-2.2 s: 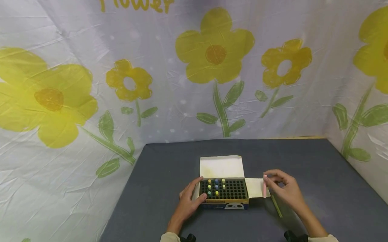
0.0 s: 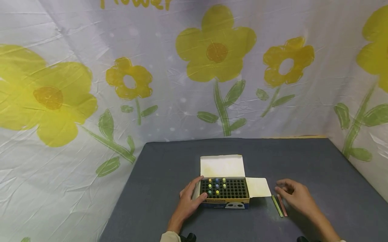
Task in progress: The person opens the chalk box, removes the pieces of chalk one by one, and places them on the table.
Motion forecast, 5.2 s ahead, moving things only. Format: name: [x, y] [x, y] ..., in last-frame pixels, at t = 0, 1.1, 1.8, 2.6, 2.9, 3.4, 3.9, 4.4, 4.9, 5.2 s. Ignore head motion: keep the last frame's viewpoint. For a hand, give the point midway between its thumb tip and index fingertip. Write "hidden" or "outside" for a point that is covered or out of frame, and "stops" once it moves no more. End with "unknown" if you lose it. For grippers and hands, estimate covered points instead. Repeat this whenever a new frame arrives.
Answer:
pale mint-white chalk stick: [224, 186] [224, 186] [224, 186] [224, 186] [225, 186] [224, 184] [224, 183] [228, 183] [240, 183] [250, 183]
right hand: [270, 186] [235, 179] [221, 185] [220, 186] [220, 186] [218, 184] [220, 178] [225, 175] [238, 173] [248, 174]

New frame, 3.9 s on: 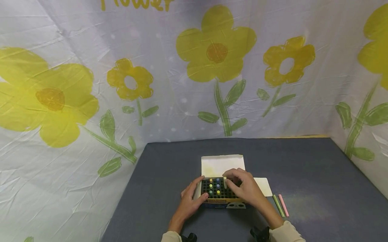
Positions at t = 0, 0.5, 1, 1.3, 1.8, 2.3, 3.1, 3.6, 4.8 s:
pale mint-white chalk stick: [225, 183] [229, 183] [241, 183] [251, 183] [276, 189] [287, 201] [288, 205] [288, 206] hidden
right hand: [221, 178] [225, 175] [238, 173] [248, 174] [271, 179] [280, 189] [279, 196] [279, 195] [251, 178]

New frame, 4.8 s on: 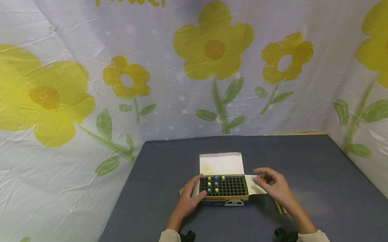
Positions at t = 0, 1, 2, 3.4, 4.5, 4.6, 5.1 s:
light yellow-green chalk stick: [223, 177] [223, 177] [223, 177] [223, 173] [246, 177] [251, 178] [274, 183]
right hand: [249, 176] [222, 181] [220, 177] [219, 172] [243, 168] [248, 168] [269, 173]

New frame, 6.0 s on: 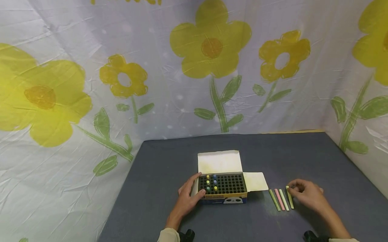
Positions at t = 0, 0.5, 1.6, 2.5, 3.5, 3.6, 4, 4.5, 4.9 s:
right hand: [283, 187] [281, 188] [266, 173] [225, 182] [212, 187] stops

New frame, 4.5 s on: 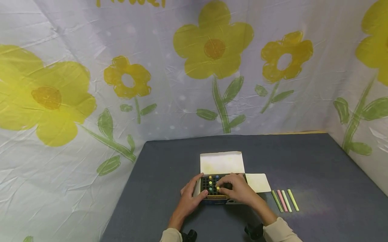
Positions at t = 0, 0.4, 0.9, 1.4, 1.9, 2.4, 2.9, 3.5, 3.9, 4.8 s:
bright yellow chalk stick: [218, 189] [218, 187] [217, 186] [220, 183] [233, 178] [252, 177] [273, 181] [297, 193] [300, 198] [301, 201]
right hand: [214, 188] [213, 187] [213, 184] [217, 178] [230, 169] [248, 168] [268, 172] [287, 181] [290, 187] [288, 191]

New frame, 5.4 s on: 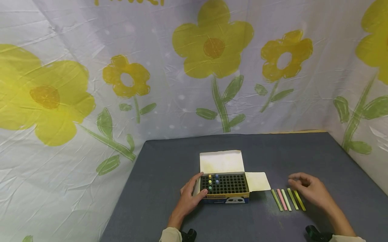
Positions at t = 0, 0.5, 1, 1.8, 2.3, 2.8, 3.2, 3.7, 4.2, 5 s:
right hand: [284, 179] [269, 172] [247, 171] [225, 175] [216, 180] [214, 182] [213, 182] [213, 180] [211, 179] [219, 170]

